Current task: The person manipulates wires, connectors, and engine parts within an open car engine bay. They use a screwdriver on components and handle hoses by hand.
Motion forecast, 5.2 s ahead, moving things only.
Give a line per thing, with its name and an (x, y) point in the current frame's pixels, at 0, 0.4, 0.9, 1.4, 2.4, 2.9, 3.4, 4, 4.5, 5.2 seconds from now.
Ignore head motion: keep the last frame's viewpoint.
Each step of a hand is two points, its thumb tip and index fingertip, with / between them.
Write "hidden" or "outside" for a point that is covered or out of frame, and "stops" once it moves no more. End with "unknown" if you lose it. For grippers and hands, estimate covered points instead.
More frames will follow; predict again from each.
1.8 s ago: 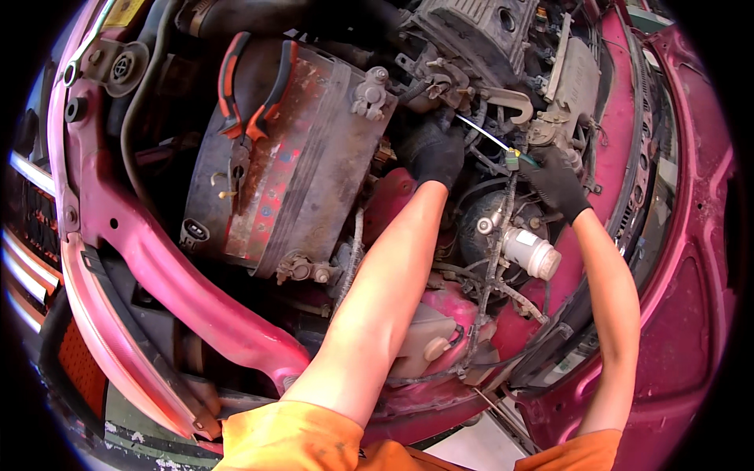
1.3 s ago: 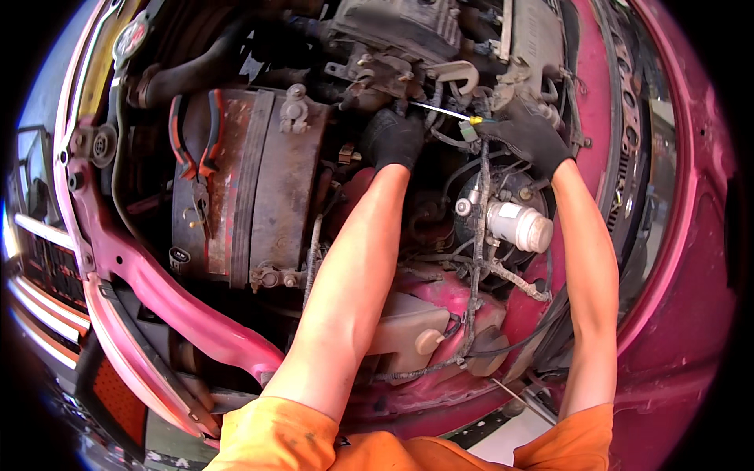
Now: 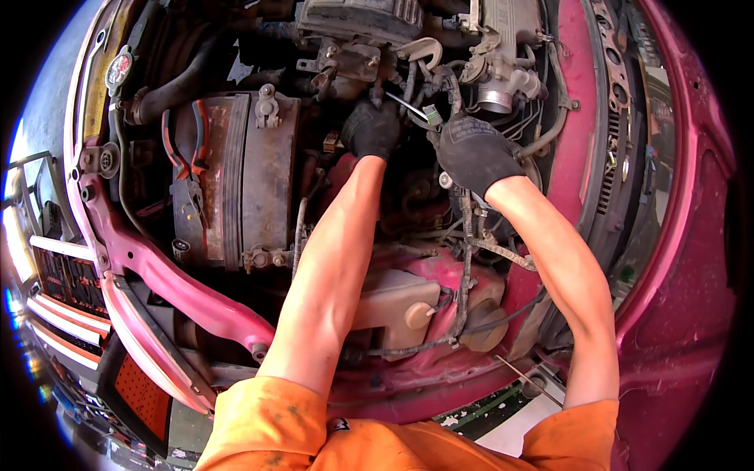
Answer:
green and yellow screwdriver: (434, 121) (430, 122) (434, 112) (420, 136) (415, 178) (522, 326) (507, 345) (503, 348) (476, 281) (309, 149)
black rubber hose: (376, 99) (372, 99) (372, 95) (372, 105) (377, 108) (371, 100) (396, 102) (386, 101) (469, 156) (375, 129)
left hand: (394, 99)/(377, 109) (392, 103)/(377, 111) (395, 109)/(378, 91) (385, 101)/(371, 106) (393, 106)/(376, 114) (386, 105)/(366, 107) (369, 108)/(378, 93) (371, 125)/(383, 100) (468, 147)/(485, 172) (320, 162)/(301, 154)
right hand: (439, 145)/(453, 132) (433, 136)/(456, 134) (447, 123)/(462, 107) (426, 150)/(444, 148) (415, 206)/(427, 189) (511, 356)/(510, 352) (498, 367)/(493, 353) (492, 371)/(494, 360) (463, 318)/(480, 281) (391, 116)/(400, 121)

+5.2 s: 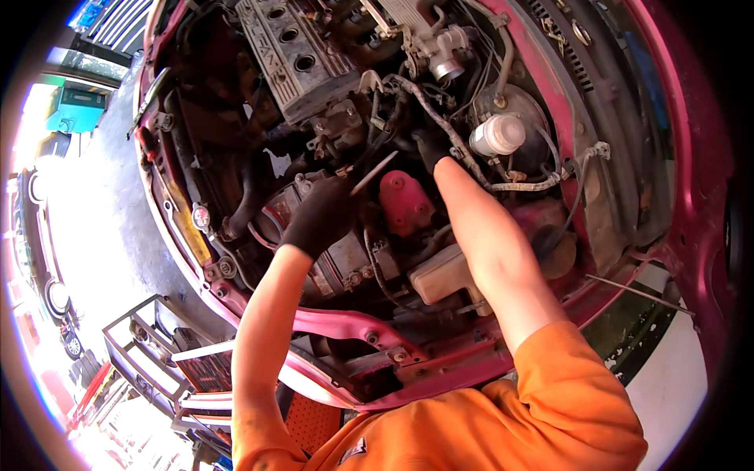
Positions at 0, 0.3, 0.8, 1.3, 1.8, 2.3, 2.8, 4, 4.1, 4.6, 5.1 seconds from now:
green and yellow screwdriver: (352, 192) (390, 182) (377, 229) (354, 214) (384, 134) (510, 170) (531, 162) (409, 93) (415, 89) stops
black rubber hose: (404, 144) (403, 138) (400, 129) (404, 140) hidden hidden hidden hidden hidden hidden hidden
left hand: (363, 196)/(350, 197) (405, 197)/(393, 199) (397, 231)/(390, 239) (376, 211)/(374, 229) (390, 107)/(396, 110) (383, 133)/(349, 132) (428, 143)/(403, 129) (426, 140)/(384, 125) (424, 140)/(386, 122) (424, 139)/(390, 123) (427, 135)/(392, 121)
right hand: (408, 127)/(418, 125) (409, 137)/(423, 131) (396, 122)/(396, 114) (406, 120)/(408, 111) (405, 124)/(397, 126) (521, 190)/(510, 152) (554, 198)/(545, 158) (415, 68)/(416, 55) (431, 69)/(423, 53) (439, 65)/(414, 51) (452, 84)/(425, 69)

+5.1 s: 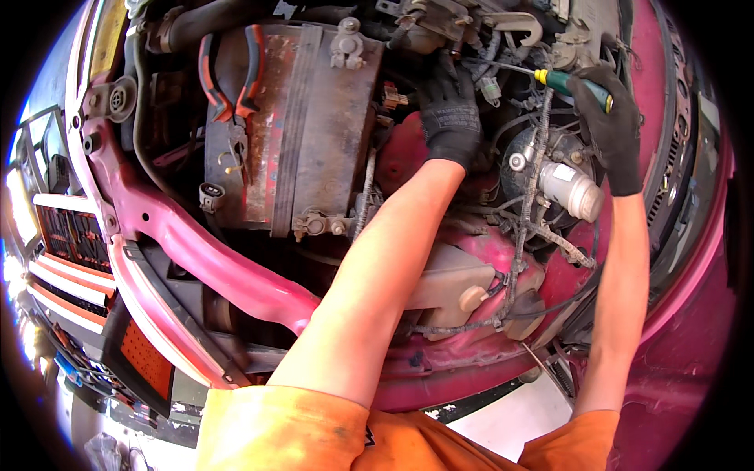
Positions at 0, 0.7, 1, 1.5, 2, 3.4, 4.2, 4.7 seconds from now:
green and yellow screwdriver: (541, 77) (538, 74) (547, 75) (536, 67) (547, 78) (541, 55) (540, 58) (539, 62)
left hand: (472, 104)/(457, 62) (469, 98)/(458, 63) (466, 77)/(449, 72) (449, 64)/(450, 59) (447, 68)/(450, 60) (463, 67)/(454, 59) (458, 56)/(448, 51) (454, 55)/(447, 51)
right hand: (579, 107)/(572, 71) (556, 86)/(554, 52) (590, 105)/(568, 64) (578, 81)/(557, 60) (576, 90)/(570, 75) (585, 65)/(570, 31) (590, 72)/(576, 38) (592, 79)/(579, 50)

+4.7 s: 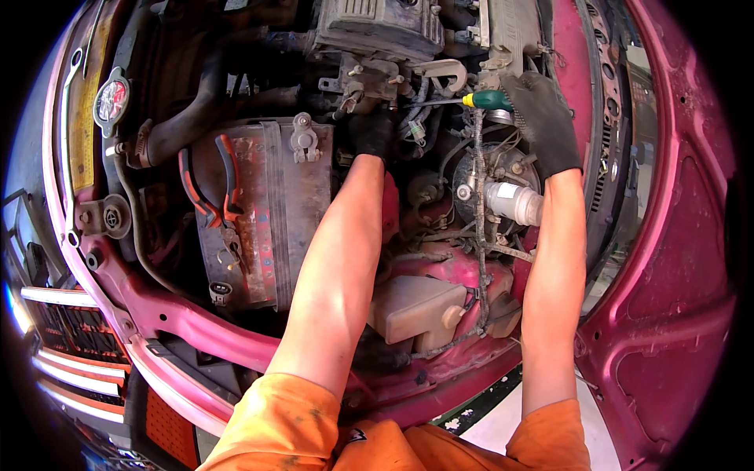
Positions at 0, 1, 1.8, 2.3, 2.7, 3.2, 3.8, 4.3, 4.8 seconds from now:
green and yellow screwdriver: (469, 100) (470, 107) (460, 100) (471, 117) (468, 117) (454, 108) (467, 114) hidden hidden
left hand: (391, 103)/(384, 99) (394, 110)/(385, 106) (391, 101)/(383, 97) (393, 118)/(391, 107) (386, 97)/(381, 100) (391, 107)/(385, 105) (396, 110)/(390, 112) (380, 129)/(379, 110) (367, 128)/(373, 109)
right hand: (519, 102)/(503, 80) (497, 98)/(496, 97) (486, 107)/(477, 85) (496, 120)/(478, 108) (481, 134)/(483, 120) (476, 124)/(475, 107) (492, 120)/(491, 107) (471, 85)/(471, 76) (471, 103)/(469, 91)

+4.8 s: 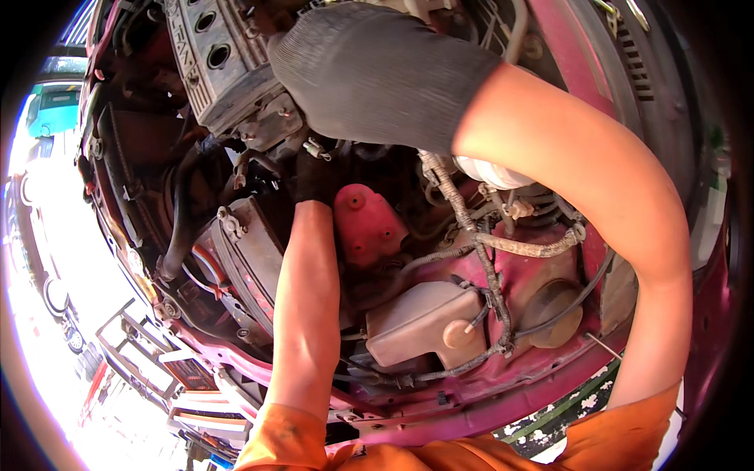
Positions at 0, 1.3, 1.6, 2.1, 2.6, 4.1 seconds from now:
green and yellow screwdriver: hidden hidden hidden hidden (296, 120) (330, 75)
left hand: (350, 140)/(345, 120) (360, 141)/(351, 124) (362, 140)/(348, 126) (361, 142)/(350, 127) (365, 136)/(351, 124) (357, 111)/(360, 106)
right hand: (322, 93)/(320, 77) (320, 95)/(302, 67) (321, 96)/(295, 68) (339, 104)/(294, 90) (299, 119)/(282, 91) (349, 49)/(329, 36)

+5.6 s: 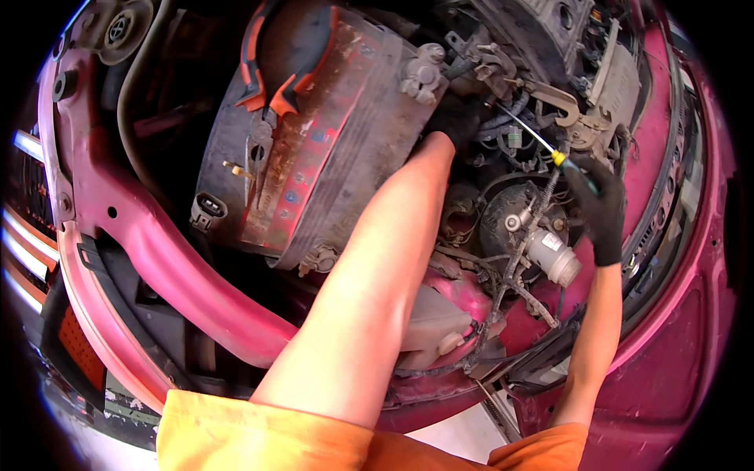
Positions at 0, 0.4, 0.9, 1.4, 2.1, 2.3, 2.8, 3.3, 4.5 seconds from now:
green and yellow screwdriver: (558, 158) (579, 134) (555, 172) (561, 166) (561, 166) (558, 157) (560, 168) (559, 167) (630, 190)
left hand: (486, 111)/(474, 102) (490, 107)/(477, 106) (497, 105)/(485, 95) (494, 111)/(486, 98) (492, 111)/(478, 103) (480, 118)/(471, 102) (451, 123)/(444, 106) (441, 133)/(438, 121) (438, 122)/(458, 106)
right hand: (573, 170)/(575, 157) (597, 146)/(593, 135) (559, 186)/(569, 166) (565, 179)/(575, 157) (563, 183)/(573, 166) (561, 177)/(570, 159) (565, 185)/(575, 165) (565, 180)/(578, 165) (613, 227)/(622, 216)

